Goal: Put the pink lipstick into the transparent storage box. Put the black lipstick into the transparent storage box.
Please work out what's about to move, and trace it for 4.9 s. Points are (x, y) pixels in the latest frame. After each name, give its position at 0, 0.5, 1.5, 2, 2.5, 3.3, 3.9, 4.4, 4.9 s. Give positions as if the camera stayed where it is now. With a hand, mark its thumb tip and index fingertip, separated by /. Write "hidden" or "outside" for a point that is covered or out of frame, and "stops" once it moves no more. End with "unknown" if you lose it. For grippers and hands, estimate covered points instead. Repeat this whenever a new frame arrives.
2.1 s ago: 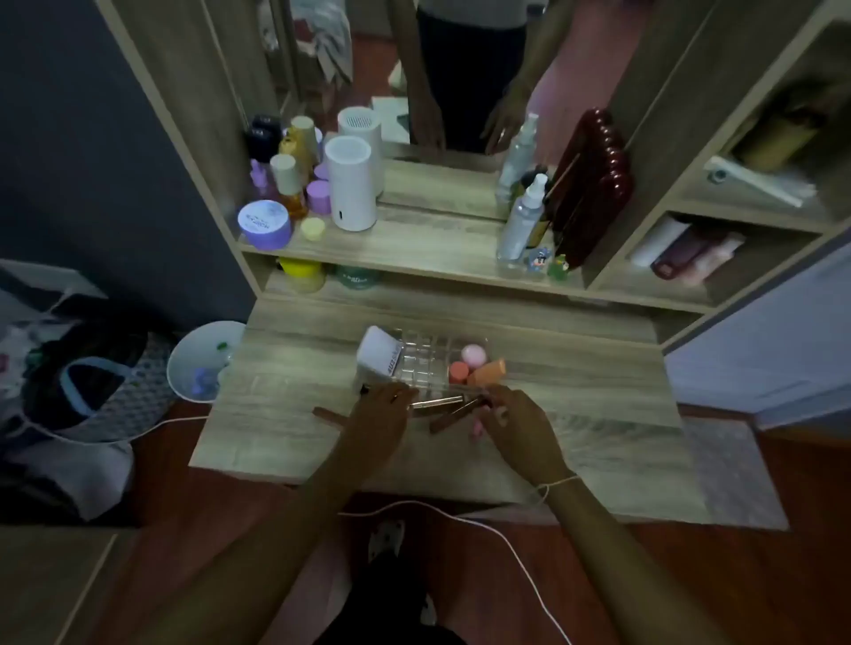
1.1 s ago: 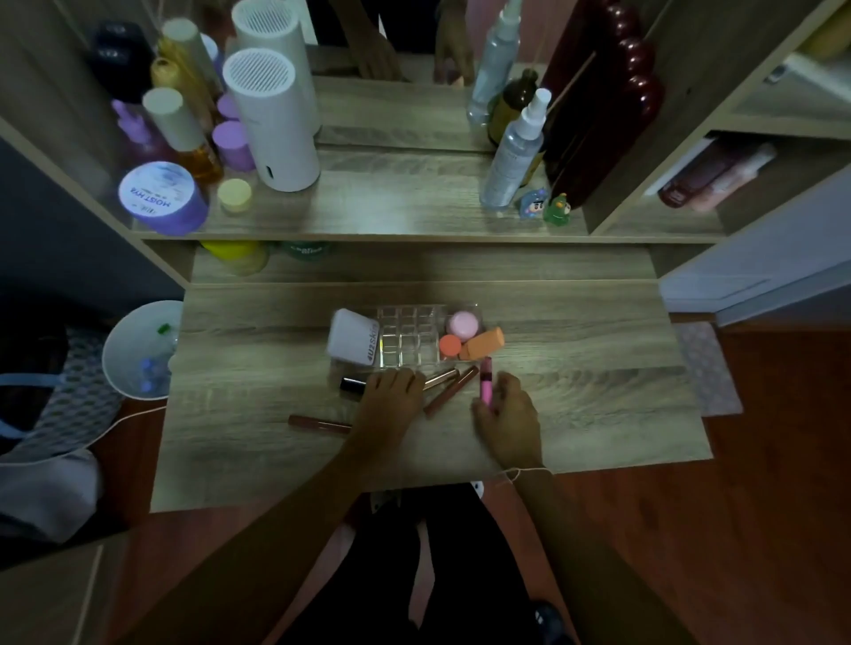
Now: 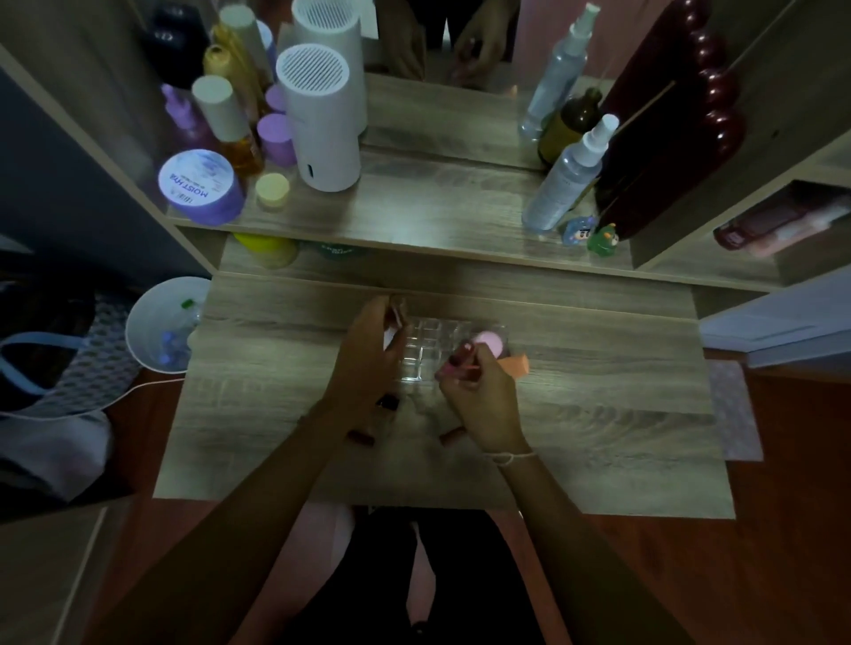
pink lipstick: (459, 362) (444, 317) (441, 325) stops
gold metallic lipstick: (396, 317) (419, 319) stops
black lipstick: (387, 402) (387, 402) (387, 402) (387, 402) (387, 402) (387, 402) (374, 411) (429, 390) (464, 339)
brown lipstick tube: (359, 438) (359, 438) (359, 438) (359, 438) (359, 438) (340, 450) (295, 408) (331, 367) (397, 320)
left hand: (408, 323)/(405, 323) (410, 327)/(411, 316) (415, 329)/(404, 309) (409, 339)/(394, 314) (317, 423)/(307, 404) (322, 421)/(307, 438) (311, 402)/(304, 402) (343, 375)/(347, 355) (409, 330)/(405, 316)
right hand: (441, 376)/(452, 365) (429, 331)/(436, 316) (427, 337)/(440, 322) (436, 338)/(445, 328) (458, 428)/(457, 409) (412, 438)/(409, 412) (377, 421)/(384, 397) (417, 403)/(434, 401) (452, 348)/(462, 335)

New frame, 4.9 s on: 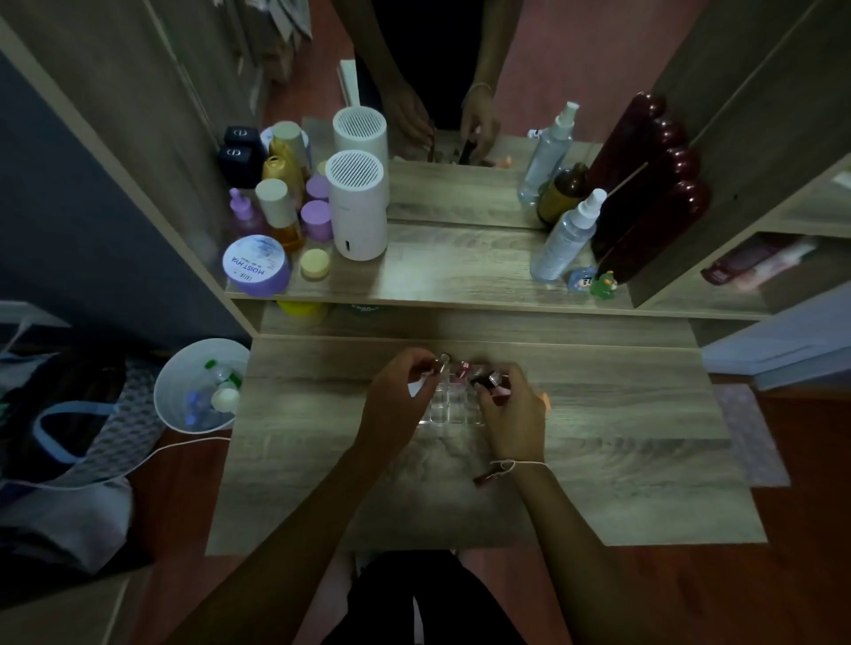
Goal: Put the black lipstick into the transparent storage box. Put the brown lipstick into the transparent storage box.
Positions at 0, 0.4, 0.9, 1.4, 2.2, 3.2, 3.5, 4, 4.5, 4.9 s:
brown lipstick tube: (431, 368) (436, 377) (437, 386) stops
long brown lipstick tube: (491, 475) (491, 475) (491, 475) (491, 475) (508, 468) (495, 397) (474, 383) (463, 380) stops
left hand: (440, 376)/(436, 364) (439, 383)/(437, 371) (441, 392)/(437, 382) (444, 394)/(439, 383) (441, 464)/(444, 451) (440, 466)/(435, 421) (435, 476)/(431, 433) (435, 477)/(432, 430) (434, 479)/(431, 431) (424, 487)/(422, 447)
right hand: (478, 391)/(486, 378) (481, 385)/(482, 365) (479, 383)/(476, 365) (480, 380)/(482, 361) (504, 452)/(534, 452) (490, 399)/(508, 374) (468, 393)/(477, 380) (461, 392)/(461, 377) (463, 393)/(465, 380) (484, 433)/(494, 427)

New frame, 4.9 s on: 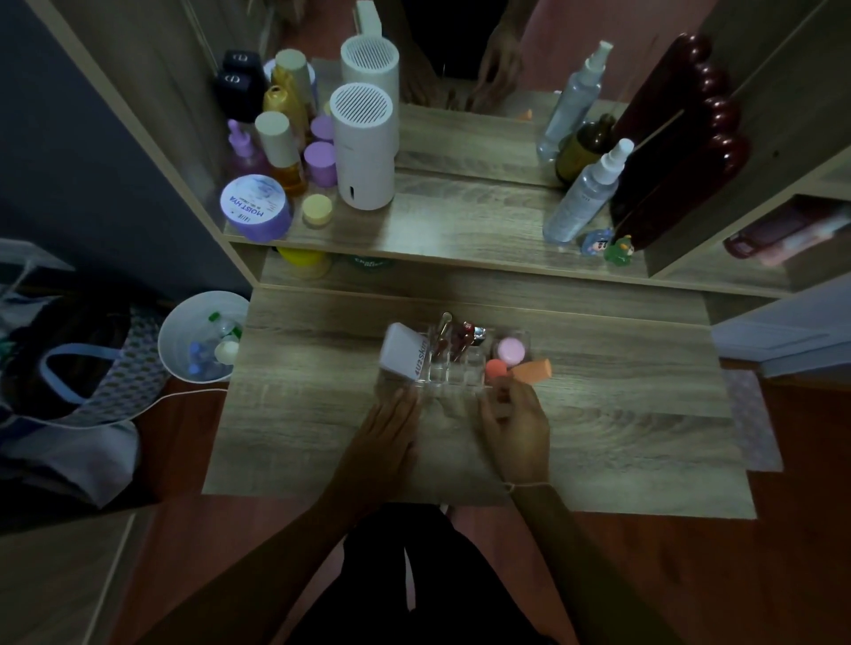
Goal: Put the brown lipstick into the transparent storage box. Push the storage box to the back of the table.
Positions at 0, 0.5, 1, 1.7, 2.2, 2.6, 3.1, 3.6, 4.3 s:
pink lipstick: (465, 331) (465, 331) (466, 330) (526, 337) (601, 345) (640, 338) (647, 324) stops
gold metallic lipstick: (444, 326) (444, 326) (444, 324) (507, 332) (582, 338) (622, 330) (628, 316) stops
black lipstick: (477, 335) (477, 335) (479, 334) (539, 342) (613, 350) (651, 345) (659, 331) stops
brown lipstick tube: (440, 344) (440, 344) (442, 343) (504, 350) (579, 357) (618, 348) (625, 335) stops
long brown lipstick tube: (461, 346) (461, 346) (462, 344) (522, 351) (596, 358) (632, 350) (640, 336) stops
transparent storage box: (455, 359) (455, 359) (456, 358) (515, 363) (588, 370) (623, 363) (630, 349) stops
left hand: (418, 444)/(419, 405) (408, 416)/(372, 373) (420, 413)/(380, 368) (470, 421)/(441, 367) (528, 427)/(508, 371) (569, 416)/(550, 360) (584, 404)/(559, 352) (585, 403)/(560, 351) (540, 454)/(543, 412)
right hand: (482, 395)/(492, 389) (486, 407)/(527, 382) (489, 399)/(520, 378) (545, 398)/(573, 388) (611, 400)/(644, 391) (645, 394)/(683, 386) (655, 378)/(689, 368) (654, 377)/(702, 365) (606, 462)/(644, 451)

